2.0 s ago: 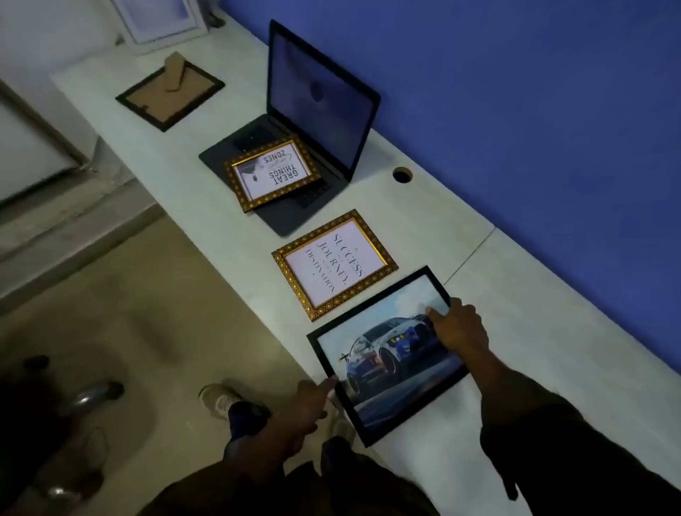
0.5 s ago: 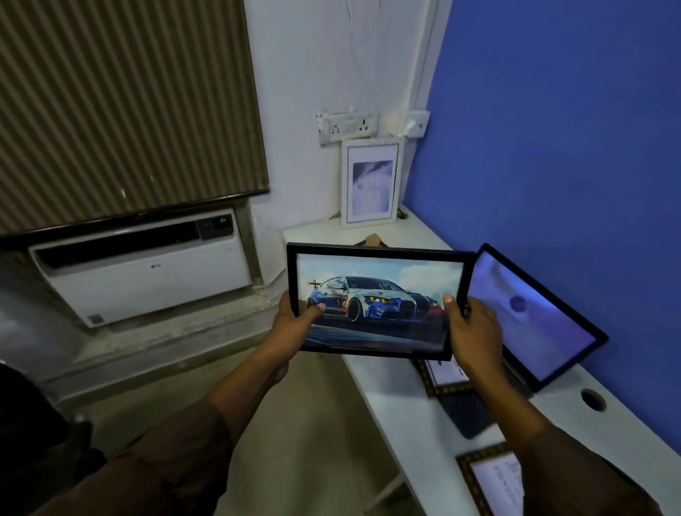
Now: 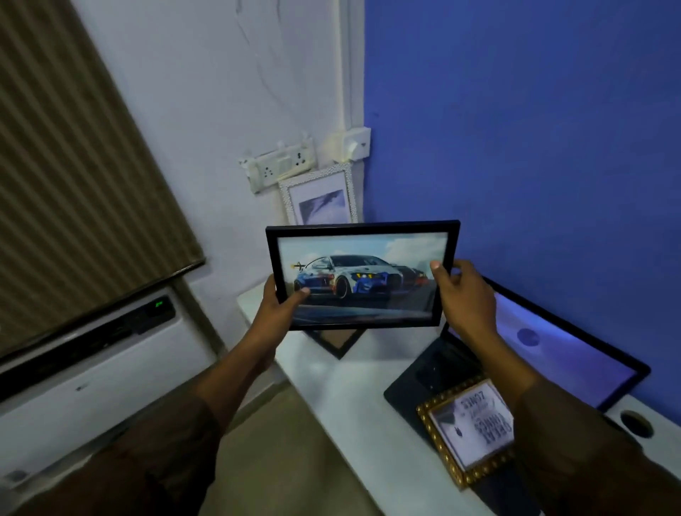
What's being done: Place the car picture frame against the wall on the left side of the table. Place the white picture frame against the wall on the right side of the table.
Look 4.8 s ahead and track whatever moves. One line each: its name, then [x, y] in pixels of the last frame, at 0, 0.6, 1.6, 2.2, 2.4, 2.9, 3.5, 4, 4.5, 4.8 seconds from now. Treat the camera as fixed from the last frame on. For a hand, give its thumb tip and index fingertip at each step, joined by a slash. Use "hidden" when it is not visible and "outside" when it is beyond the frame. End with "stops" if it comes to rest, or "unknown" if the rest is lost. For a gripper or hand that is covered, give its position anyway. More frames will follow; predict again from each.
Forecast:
black-framed car picture: [362, 276] [416, 228] [446, 251] [438, 236] stops
white patterned 'Small Steps' frame: [321, 202] [321, 202] [321, 202] [321, 202] [321, 202] [321, 202] [325, 217] [322, 219] [335, 219] [375, 248]
left hand: [306, 287]/[290, 269] [374, 212]/[369, 203] [410, 233]/[404, 226] [394, 233]/[381, 228] [381, 239]/[368, 235] [317, 234]/[303, 228] [293, 228]/[292, 230] [284, 220]/[290, 220] [318, 185]/[321, 188] [394, 199]/[398, 197]
right hand: [437, 260]/[444, 265] [460, 221]/[477, 231] [466, 238]/[483, 260] [471, 229]/[488, 229] [453, 228]/[467, 227] [380, 215]/[391, 212] [338, 194]/[347, 193] [352, 200]/[352, 202] [412, 195]/[439, 185] [440, 209]/[459, 182]

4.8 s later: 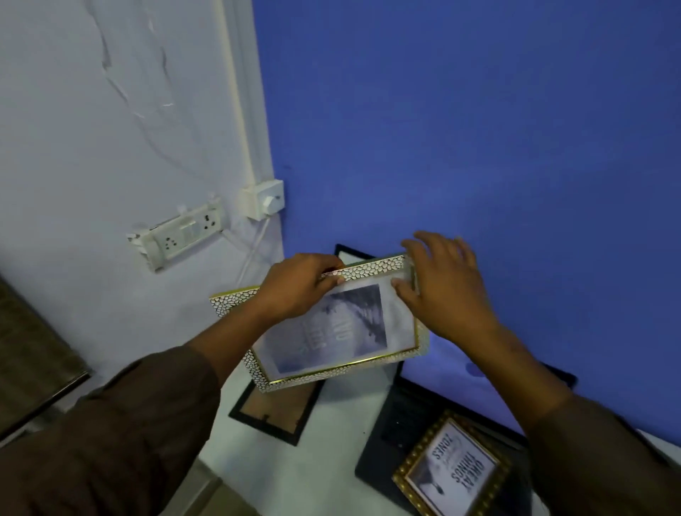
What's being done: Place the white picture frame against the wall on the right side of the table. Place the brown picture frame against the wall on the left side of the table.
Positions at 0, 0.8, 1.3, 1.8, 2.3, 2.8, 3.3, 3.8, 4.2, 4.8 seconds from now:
white patterned 'Small Steps' frame: [328, 325] [552, 273] outside outside [668, 391] [677, 394] stops
brown-gold 'Success' frame: hidden outside outside outside outside outside outside outside [398, 427] [274, 322]
left hand: [344, 272]/[344, 267] [474, 271]/[466, 260] [644, 353]/[635, 348] [657, 389]/[672, 358] [611, 387]/[607, 368] [615, 442]/[579, 409] outside [556, 485]/[553, 484] [350, 408]/[358, 412] [233, 331]/[241, 317]
right hand: [396, 280]/[406, 247] [677, 268]/outside outside outside outside outside outside outside [442, 411]/[433, 414] [307, 307]/[308, 306]

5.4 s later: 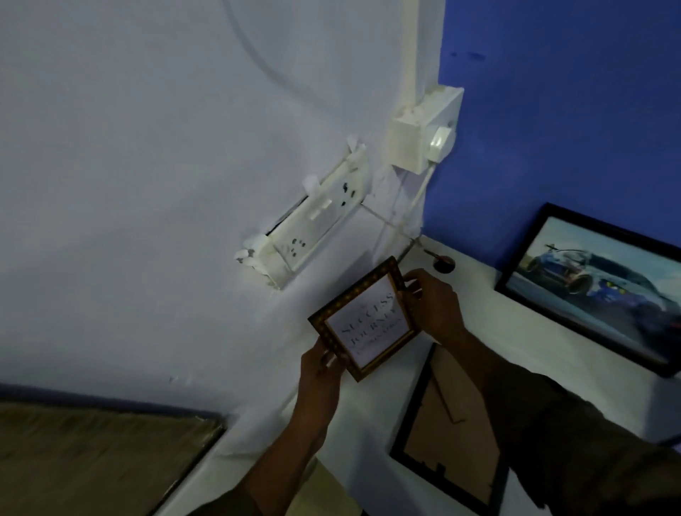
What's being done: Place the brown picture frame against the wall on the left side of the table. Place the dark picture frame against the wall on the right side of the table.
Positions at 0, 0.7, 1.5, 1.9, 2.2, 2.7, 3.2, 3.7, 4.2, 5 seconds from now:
brown-gold 'Success' frame: [366, 318] [354, 304] stops
dark 'Stay Focused' frame: [452, 431] [452, 431] [452, 431] [456, 423] [461, 430] [513, 450] outside outside hidden hidden
left hand: [344, 353]/[351, 334] [332, 333]/[326, 317] [360, 361]/[343, 362] [421, 425]/[415, 431] [432, 427]/[401, 423] [446, 446]/[459, 449] [544, 490]/outside outside unknown
right hand: [398, 291]/[400, 285] [385, 276]/[385, 271] [437, 321]/[445, 312] [494, 439]/[519, 432] [520, 451]/[541, 431] [606, 464]/[580, 460] outside unknown

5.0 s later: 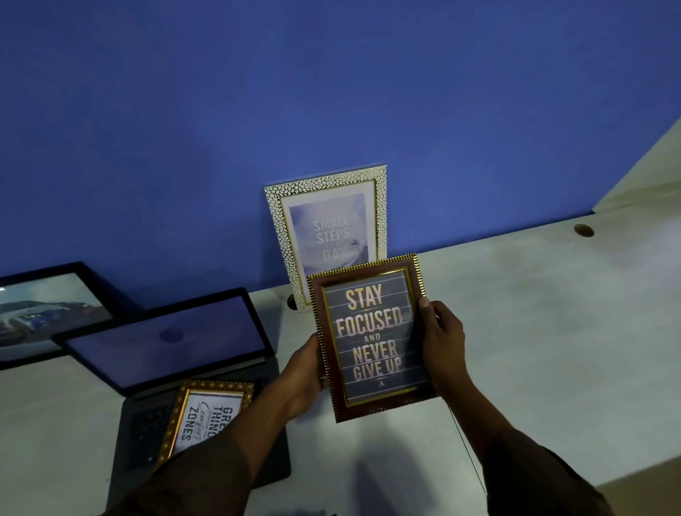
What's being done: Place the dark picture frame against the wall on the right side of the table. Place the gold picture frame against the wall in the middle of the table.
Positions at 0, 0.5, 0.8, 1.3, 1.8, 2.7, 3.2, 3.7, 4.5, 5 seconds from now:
dark 'Stay Focused' frame: [373, 337] [361, 346] [363, 340] [362, 343] [367, 343] [367, 343] [367, 343] [367, 343] [367, 343] hidden
gold 'Great Things' frame: [205, 423] [205, 423] [205, 423] [205, 423] [205, 423] [205, 423] [207, 443] [197, 440] [68, 467] outside
left hand: [329, 327]/[347, 339] [313, 323]/[329, 335] [312, 308]/[337, 323] [308, 325]/[330, 336] [274, 374]/[283, 385] [105, 505]/[108, 508] [149, 454]/[165, 462] [140, 447]/[153, 450] outside outside
right hand: [424, 300]/[412, 315] [405, 319]/[395, 331] [412, 322]/[399, 337] [407, 332]/[403, 330] [382, 389]/[399, 382] [193, 460]/[186, 464] [213, 424]/[219, 428] [204, 431]/[202, 420] [98, 407]/[100, 418] outside

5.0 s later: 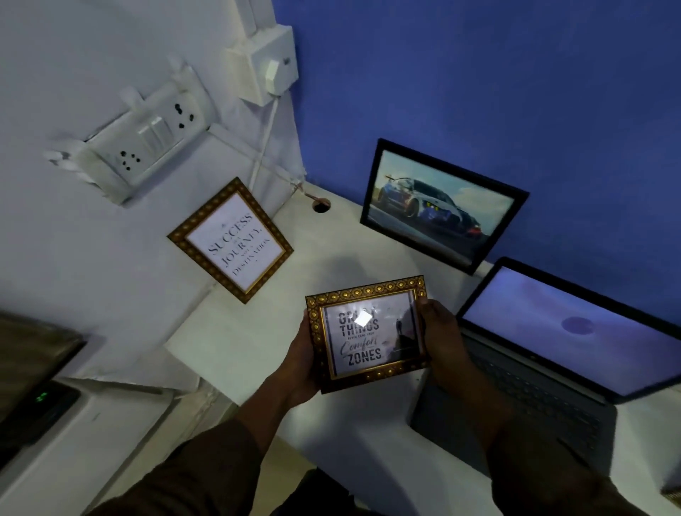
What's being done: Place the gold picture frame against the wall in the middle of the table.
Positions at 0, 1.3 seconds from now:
gold 'Great Things' frame: [368, 333] [335, 280]
left hand: [312, 309]/[348, 320] [275, 255]/[301, 263]
right hand: [420, 298]/[405, 311] [368, 249]/[361, 251]

